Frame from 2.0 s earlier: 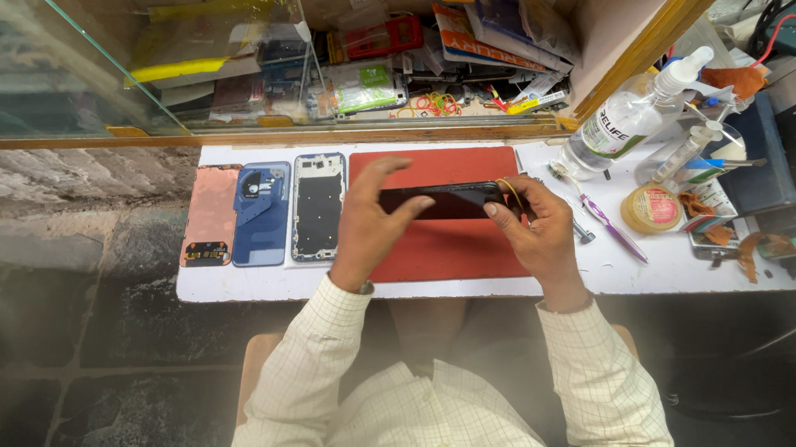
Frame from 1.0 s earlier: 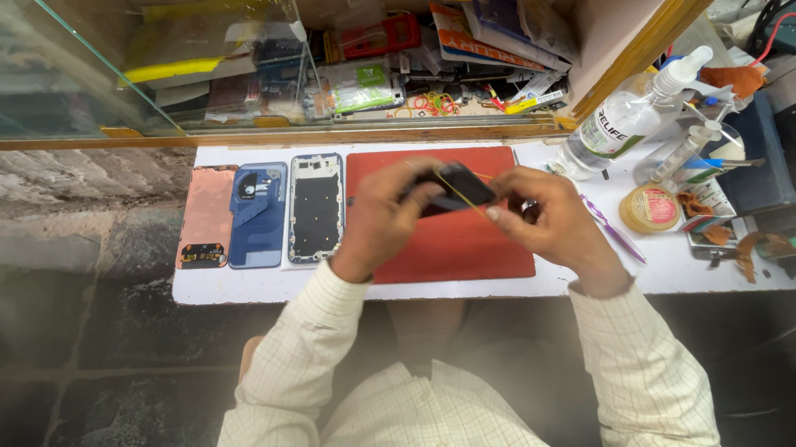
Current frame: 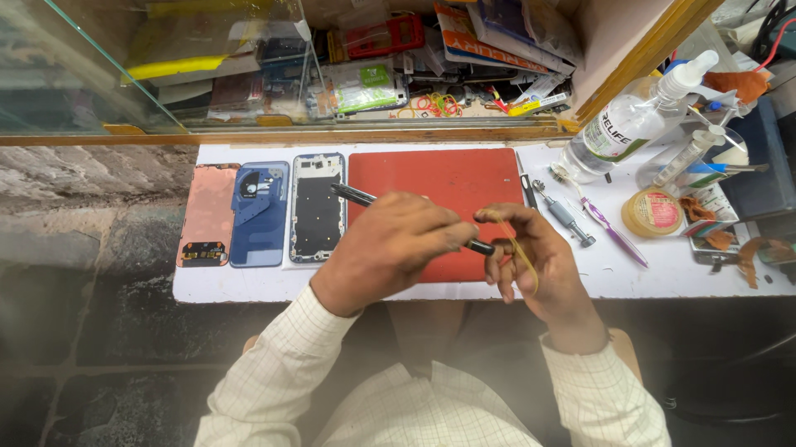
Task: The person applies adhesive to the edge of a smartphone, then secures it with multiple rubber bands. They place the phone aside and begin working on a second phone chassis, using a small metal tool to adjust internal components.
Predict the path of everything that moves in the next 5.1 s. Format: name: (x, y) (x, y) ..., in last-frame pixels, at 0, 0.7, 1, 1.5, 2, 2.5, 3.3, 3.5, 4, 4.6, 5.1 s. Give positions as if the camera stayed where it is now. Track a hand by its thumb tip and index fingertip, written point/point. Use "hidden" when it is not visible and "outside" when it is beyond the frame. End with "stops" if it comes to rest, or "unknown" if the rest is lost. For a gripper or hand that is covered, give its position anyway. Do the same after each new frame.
black smartphone: (410, 220) (416, 218) (426, 202) (391, 203) (415, 230) (413, 231) (425, 213) (427, 215) (429, 229) (448, 241) (449, 239)
yellow rubber band: (520, 252) (482, 255) (456, 207) (438, 210) (469, 259) (512, 242) (455, 216) (458, 221) (458, 220) (466, 213) (469, 205)
left hand: (439, 248)/(466, 234) (454, 242)/(495, 216) (433, 192)/(446, 154) (374, 189)/(375, 151) (386, 215)/(385, 178) (439, 256)/(477, 240) (428, 207)/(433, 176) (427, 210)/(430, 179) (426, 219)/(426, 187) (438, 208)/(440, 177) (442, 204)/(446, 174)
right hand: (529, 291)/(500, 196) (450, 259)/(481, 196) (469, 228)/(479, 221) (498, 268)/(495, 238) (602, 313)/(596, 319) (504, 271)/(486, 213) (477, 256)/(483, 246) (486, 281)/(497, 277) (507, 256)/(499, 236) (495, 217)/(496, 188) (507, 222)/(511, 201)

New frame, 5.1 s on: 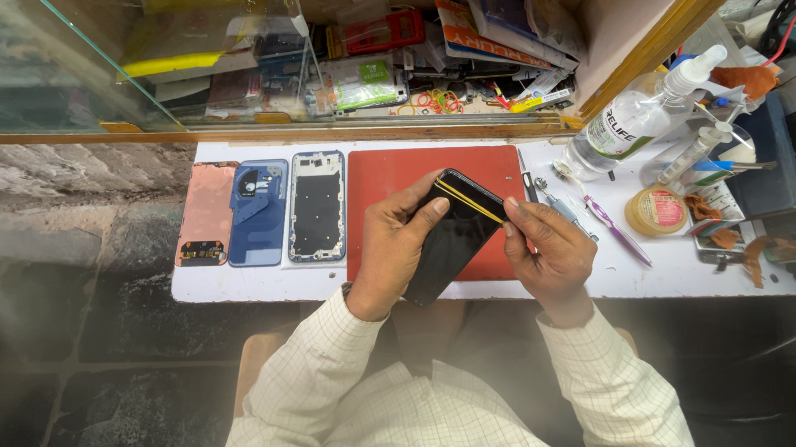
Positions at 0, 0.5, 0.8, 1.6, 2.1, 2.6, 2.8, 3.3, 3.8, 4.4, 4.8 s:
black smartphone: (450, 237) (456, 240) (455, 229) (453, 226) (446, 209) (438, 222) (438, 221) (432, 216) (449, 225) (446, 240) (430, 208)
yellow rubber band: (470, 202) (475, 203) (471, 193) (474, 194) (459, 181) (443, 200) (441, 199) (435, 189) (463, 188) (477, 206) (437, 156)
yellow-green rubber band: hidden hidden hidden hidden hidden hidden (459, 100) (463, 79) (465, 132) (470, 238) (480, 234)
left hand: (443, 202)/(447, 172) (447, 205)/(449, 176) (436, 191)/(445, 170) (436, 184)/(451, 170) (428, 210)/(434, 189) (416, 223)/(422, 201) (417, 223)/(423, 202) (414, 214)/(417, 188) (429, 216)/(435, 197) (436, 226)/(447, 208) (406, 193)/(414, 173)
right hand: (508, 220)/(513, 199) (516, 218)/(518, 203) (496, 217)/(511, 188) (497, 217)/(511, 192) (487, 202)/(496, 173) (466, 93)/(466, 92) (457, 95)/(464, 95) (470, 70)/(473, 68) (454, 205)/(453, 181) (519, 269)/(496, 251) (593, 319)/(592, 318)

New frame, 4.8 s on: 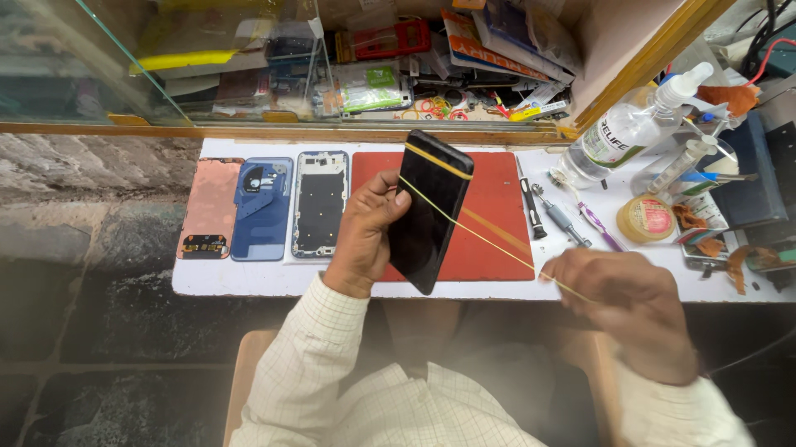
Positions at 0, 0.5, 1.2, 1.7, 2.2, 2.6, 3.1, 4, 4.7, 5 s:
black smartphone: (429, 211) (457, 257) (449, 239) (420, 216) (431, 237) (454, 261) (451, 262) (447, 222) (443, 214) (442, 217)
yellow rubber band: (438, 161) (483, 256) (487, 231) (442, 180) (443, 196) (496, 266) (491, 261) (462, 178) (452, 173) (451, 176)
yellow-green rubber band: (479, 236) (536, 262) (457, 247) (436, 225) (469, 250) (529, 264) (462, 255) (451, 206) (443, 200) (441, 201)
left hand: (407, 195)/(415, 177) (427, 262)/(449, 236) (438, 245)/(456, 209) (408, 209)/(404, 176) (406, 229)/(404, 196) (421, 268)/(444, 249) (438, 267)/(463, 243) (431, 211)/(430, 186) (419, 196)/(427, 179) (417, 196)/(423, 180)
right hand: (586, 319)/(584, 318) (539, 309)/(513, 216) (443, 265)/(492, 226) (470, 269)/(481, 282) (623, 319)/(602, 330) (508, 283)/(506, 231) (463, 268)/(469, 257) (477, 227)/(486, 214) (475, 214)/(474, 199) (472, 209)/(470, 211)

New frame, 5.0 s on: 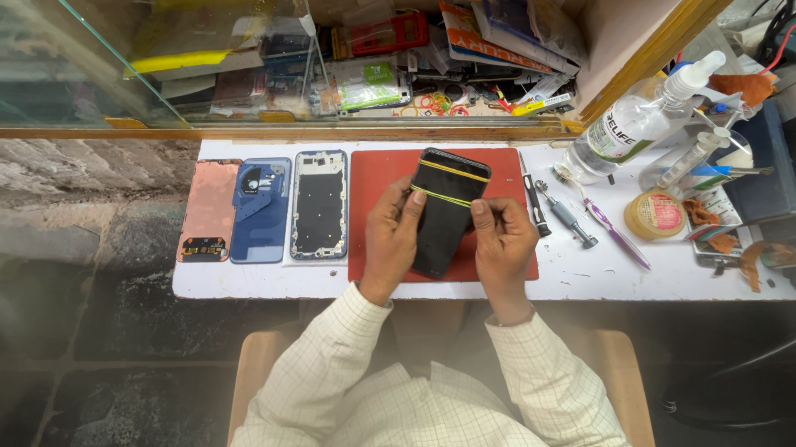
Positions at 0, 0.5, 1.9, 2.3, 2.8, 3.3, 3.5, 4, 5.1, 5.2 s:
black smartphone: (445, 214) (428, 200) (422, 202) (422, 196) (421, 195) (421, 195) (422, 195) (425, 196) (431, 199) (433, 203)
yellow rubber band: (454, 171) (491, 187) (417, 237) (414, 235) (414, 234) (414, 235) (415, 235) (416, 236) (424, 236) (428, 236)
yellow-green rubber band: (444, 197) (458, 194) (421, 224) (419, 221) (418, 220) (418, 220) (419, 220) (422, 220) (430, 222) (432, 224)
green rubber band: hidden hidden hidden hidden hidden hidden hidden (447, 138) (458, 158) (449, 170)
left hand: (420, 193)/(426, 176) (393, 207)/(362, 163) (426, 179)/(426, 145) (425, 173)/(429, 152) (423, 171)/(425, 150) (423, 169)/(418, 150) (426, 164)/(416, 138) (433, 151)/(421, 127) (432, 169)/(429, 141) (431, 183)/(444, 145)
right hand: (476, 205)/(474, 207) (468, 213)/(466, 199) (448, 99)/(450, 100) (468, 91)/(468, 78) (474, 82)/(473, 73) (457, 104)/(462, 102) (466, 93)/(465, 93) (457, 138)/(455, 129) (460, 182)/(455, 135) (444, 198)/(443, 149)

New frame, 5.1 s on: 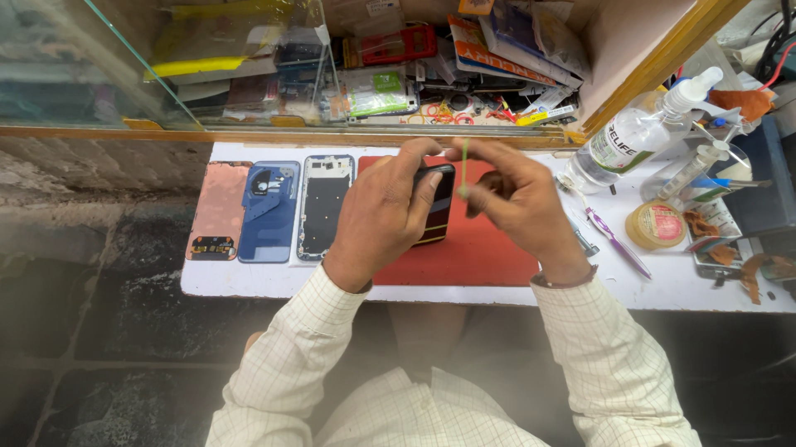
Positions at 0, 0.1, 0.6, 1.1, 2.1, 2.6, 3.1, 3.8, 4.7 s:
black smartphone: (437, 205) (439, 209) (398, 208) (386, 199) (408, 206) (413, 211) (412, 219) (420, 218) (434, 218)
yellow rubber band: (429, 241) (433, 241) (406, 244) (411, 238) (452, 230) (459, 231) (459, 238) (468, 236) (454, 263)
yellow-green rubber band: (435, 227) (437, 230) (401, 233) (402, 224) (426, 219) (432, 221) (433, 228) (441, 227) (445, 246)
green rubber band: (464, 166) (455, 178) (406, 198) (394, 187) (403, 190) (408, 193) (410, 198) (420, 197) (439, 212)
left hand: (438, 176)/(436, 149) (437, 190)/(451, 153) (383, 180)/(390, 163) (361, 163)/(365, 147) (350, 172)/(359, 163) (354, 177)/(362, 168) (354, 179)/(362, 182) (368, 190)/(377, 185) (412, 187)/(425, 172)
right hand: (465, 190)/(461, 144) (450, 205)/(449, 157) (419, 238)/(421, 217) (433, 217)/(446, 208) (472, 228)/(470, 216) (479, 220)/(475, 220) (479, 219)/(471, 206) (498, 215)/(477, 201) (459, 208)/(411, 219)

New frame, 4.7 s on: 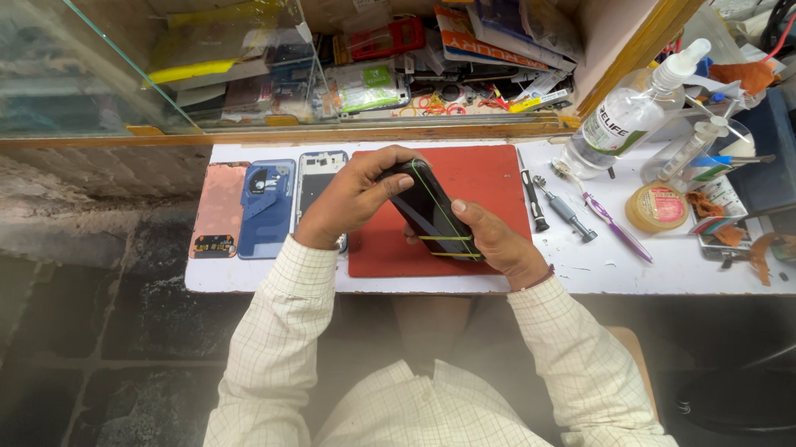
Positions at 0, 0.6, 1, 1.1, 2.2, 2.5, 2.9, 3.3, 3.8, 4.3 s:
black smartphone: (433, 211) (422, 200) (418, 200) (418, 203) (443, 187) (443, 181) (440, 171) (440, 161) stops
yellow rubber band: (455, 255) (456, 244) (455, 240) (453, 243) (498, 186) (497, 182) (494, 169) (492, 159) stops
yellow-green rubber band: (445, 238) (440, 225) (437, 223) (436, 226) (468, 187) (468, 181) (465, 172) (463, 162) stops
green rubber band: (438, 205) (433, 190) (428, 189) (425, 197) (437, 186) (437, 179) (438, 164) (438, 154) stops
left hand: (409, 181)/(422, 165) (395, 166)/(404, 151) (387, 176)/(396, 162) (380, 181)/(389, 167) (395, 190)/(398, 174) (395, 185)/(398, 167) (392, 172)/(393, 156) (397, 160)/(393, 146) stops
right hand: (457, 200)/(411, 213) (490, 187)/(429, 196) (491, 183)/(434, 195) (487, 195)/(433, 200) (476, 196)/(485, 177) (475, 191)/(485, 174) (474, 180)/(481, 160) (471, 169)/(480, 149) (476, 162)/(482, 145) (476, 160)/(481, 148)

